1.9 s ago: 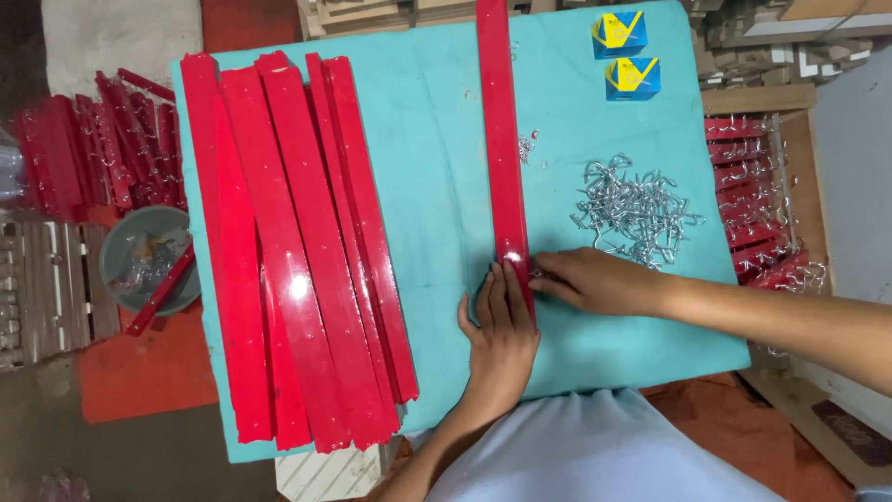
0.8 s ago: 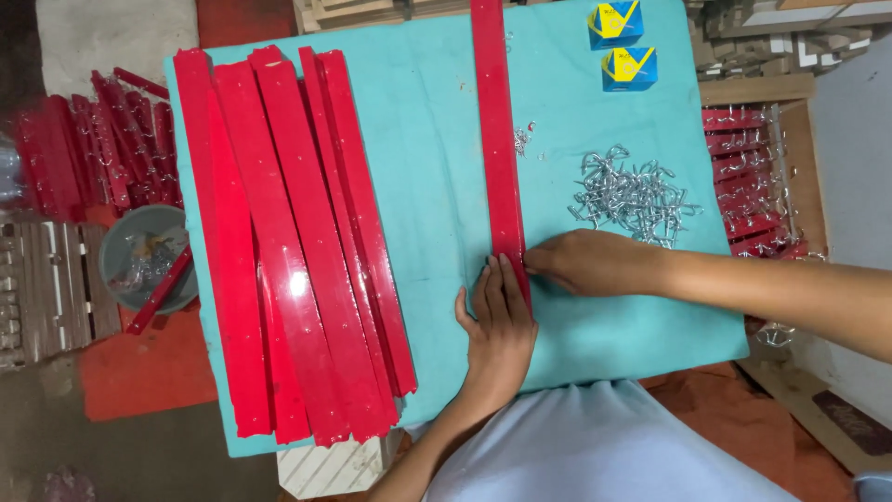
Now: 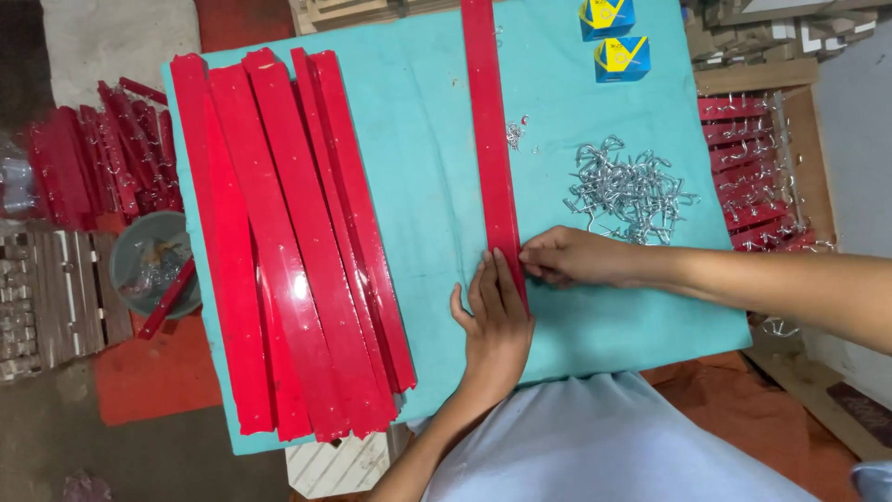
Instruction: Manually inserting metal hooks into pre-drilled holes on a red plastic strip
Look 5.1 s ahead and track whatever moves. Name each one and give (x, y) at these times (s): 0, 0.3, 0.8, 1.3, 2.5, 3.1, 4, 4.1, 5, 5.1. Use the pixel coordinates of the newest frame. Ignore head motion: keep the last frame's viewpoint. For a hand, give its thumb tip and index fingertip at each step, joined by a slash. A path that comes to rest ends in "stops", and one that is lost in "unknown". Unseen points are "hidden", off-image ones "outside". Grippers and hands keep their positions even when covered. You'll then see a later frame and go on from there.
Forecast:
red strip with pre-drilled holes: (492, 142) (490, 142) (493, 144) (487, 145) (465, 144) (466, 152) (474, 133) (470, 131) (498, 158) (498, 158)
left hand: (505, 305)/(498, 250) (512, 308)/(495, 251) (515, 307)/(474, 253) (514, 307)/(475, 252) (468, 298)/(463, 259) (477, 297)/(454, 258) (464, 302)/(447, 261) (464, 303)/(446, 262) (460, 313)/(482, 277) (460, 310)/(483, 275)
right hand: (525, 253)/(542, 274) (530, 275)/(532, 264) (527, 258)/(540, 275) (527, 247)/(526, 245) (561, 248)/(552, 273) (616, 202)/(618, 192) (612, 182)/(615, 177) (611, 183)/(612, 179) (616, 185)/(618, 189) (616, 188)/(620, 193)

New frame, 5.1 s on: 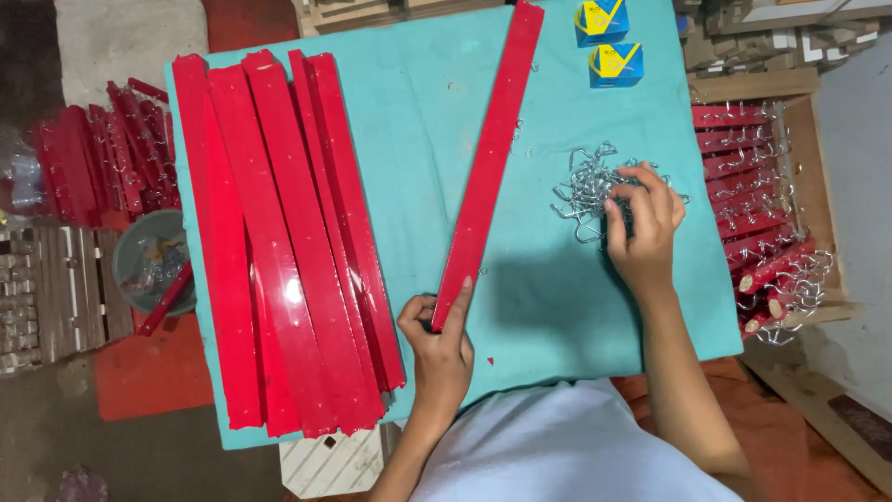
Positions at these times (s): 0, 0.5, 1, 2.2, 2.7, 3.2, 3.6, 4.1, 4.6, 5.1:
red strip with pre-drilled holes: (489, 165) (488, 161) (489, 161) (473, 156) (455, 157) (464, 161) (470, 162) stops
metal screw hook: hidden hidden hidden (549, 267) (536, 264) (513, 303) (518, 295) (516, 284) (525, 282) (512, 297)
left hand: (452, 314)/(473, 280) (452, 314)/(471, 283) (450, 329)/(454, 285) (439, 302)/(437, 293) (420, 299)/(428, 296) (481, 314)/(452, 263) (501, 317)/(469, 260) (510, 317)/(475, 259) (512, 316)/(476, 258) (504, 306)/(478, 255)
right hand: (606, 195)/(610, 199) (625, 182)/(627, 183) (651, 182)/(660, 181) (608, 150)/(606, 140) (561, 259)/(537, 248) (513, 320)/(489, 287) (521, 291)/(510, 275) (524, 292)/(524, 286) (523, 282)/(515, 283) (525, 297)/(506, 291)

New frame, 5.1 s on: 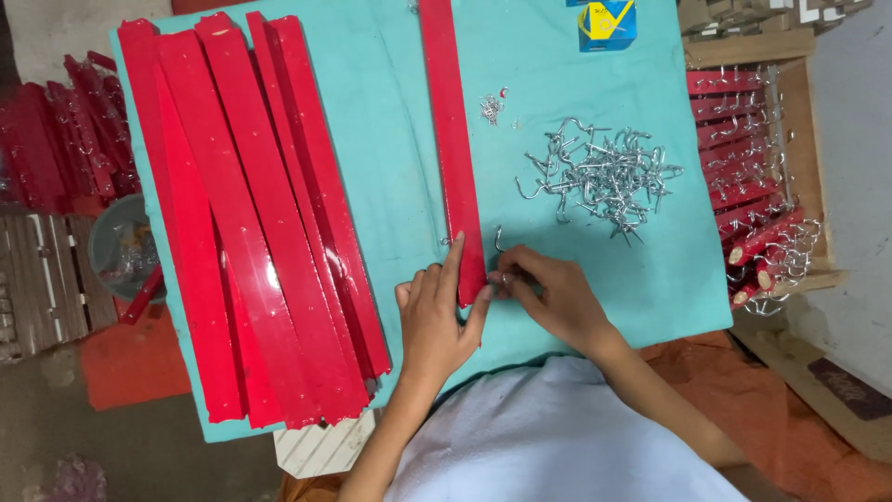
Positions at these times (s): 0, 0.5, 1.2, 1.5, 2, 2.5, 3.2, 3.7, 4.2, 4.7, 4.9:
red strip with pre-drilled holes: (453, 137) (454, 140) (452, 130) (456, 150) (454, 158) (454, 154) (455, 158) (456, 162) (454, 179) stops
metal screw hook: (499, 279) (492, 281) (485, 294) (485, 309) (492, 311) (492, 311) (492, 311) (492, 311) (495, 331) (492, 338) (492, 338)
metal screw hook: (499, 240) (499, 240) (499, 240) (511, 251) (521, 226) (499, 215) (479, 237) (479, 236) (479, 255) (474, 263) (474, 263)
metal screw hook: hidden hidden hidden hidden hidden hidden hidden hidden (553, 186) (477, 167) (477, 166)
left hand: (491, 289)/(462, 235) (463, 278)/(465, 238) (465, 278)/(465, 234) (465, 296)/(442, 242) (473, 262)/(449, 265) (467, 249)/(456, 256) (469, 253)/(457, 261) (470, 256)/(458, 259) (471, 273)/(456, 267) stops
right hand: (512, 279)/(493, 273) (500, 287)/(487, 280) (503, 299)/(500, 269) (522, 263)/(522, 256) (501, 246)/(495, 216) (489, 222)/(491, 219) (475, 231)/(482, 241) (518, 235)/(512, 212) (537, 198)/(548, 184) (478, 155)/(475, 158) (481, 148)/(476, 157)

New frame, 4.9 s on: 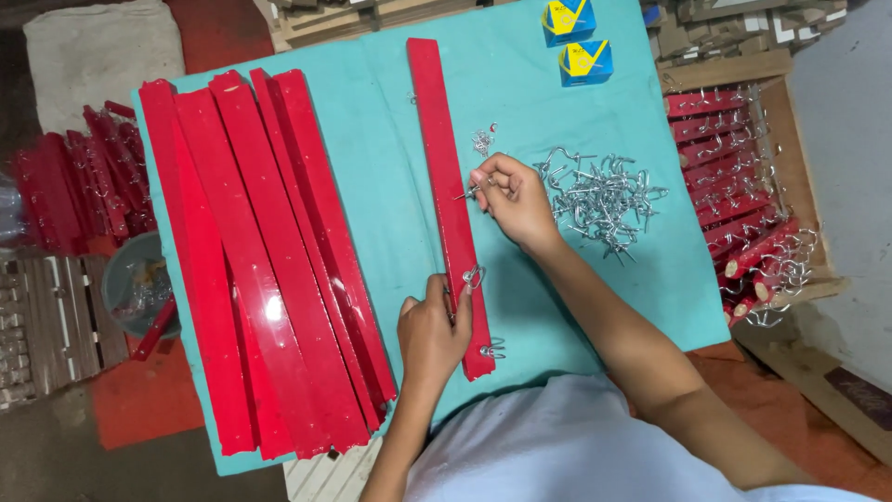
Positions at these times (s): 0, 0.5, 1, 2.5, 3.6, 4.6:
red strip with pre-drilled holes: (450, 205) (449, 203) (443, 209) (451, 219) (451, 223) (451, 231)
metal screw hook: (472, 190) (474, 187) (455, 193) (455, 212) stops
metal screw hook: hidden hidden hidden (541, 175) (565, 153) (369, 233)
left hand: (466, 290)/(451, 288) (465, 290)/(451, 288) (464, 292)/(451, 295) (474, 301)/(457, 302) (471, 302)/(456, 302) (466, 314)/(452, 308)
right hand: (476, 173)/(471, 182) (472, 173)/(466, 180) (462, 182)/(437, 174) (552, 179)/(548, 168) (572, 149)/(568, 143) (432, 168)/(423, 161)

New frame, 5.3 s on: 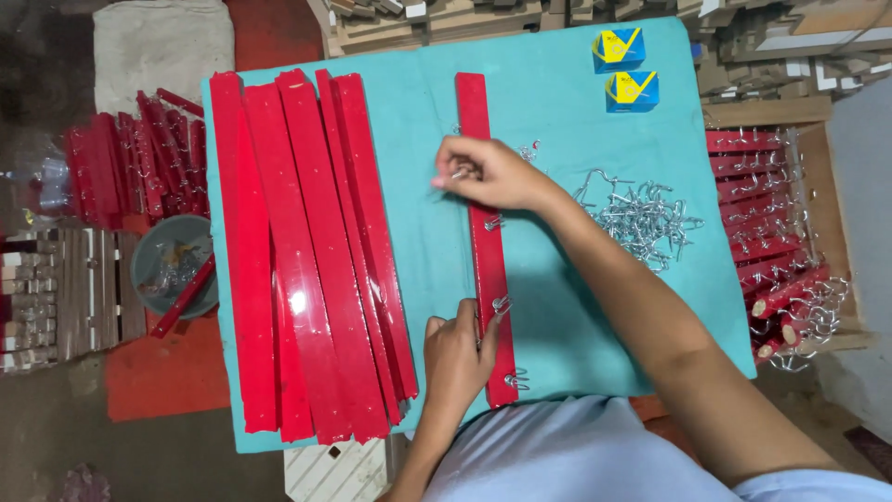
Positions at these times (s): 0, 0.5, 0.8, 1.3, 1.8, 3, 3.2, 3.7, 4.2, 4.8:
metal screw hook: (457, 173) (502, 138) (502, 136) (491, 127) hidden hidden hidden hidden hidden (494, 144)
right hand: (441, 187)/(441, 175) (491, 131)/(497, 135) (494, 124)/(501, 133) (483, 119)/(490, 131) (470, 124)/(468, 119) (471, 103)/(495, 143) (480, 108)/(503, 139) (465, 120)/(486, 147) (474, 104)/(489, 130) (608, 161)/(609, 156)

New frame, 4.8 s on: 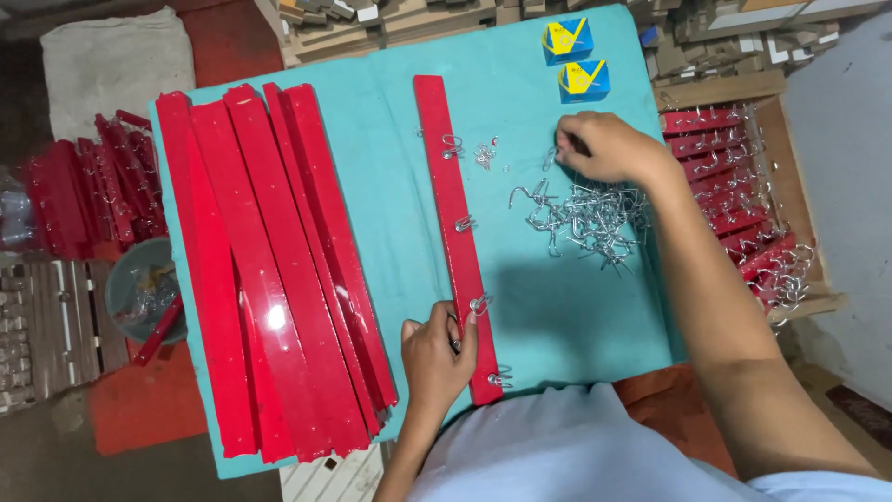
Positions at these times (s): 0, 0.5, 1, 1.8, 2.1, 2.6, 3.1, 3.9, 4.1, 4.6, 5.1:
metal screw hook: (553, 153) (442, 77) (447, 83) (442, 71) (438, 61) (436, 58) (440, 73) (453, 68) (457, 87) hidden hidden
right hand: (568, 156)/(568, 151) (445, 62)/(451, 84) (454, 61)/(456, 76) (450, 67)/(455, 74) (441, 65)/(455, 82) (429, 59)/(452, 95) (443, 68)/(460, 102) (420, 89)/(445, 52) (401, 24)/(420, 51) (395, 46)/(432, 85) (401, 38)/(439, 92)

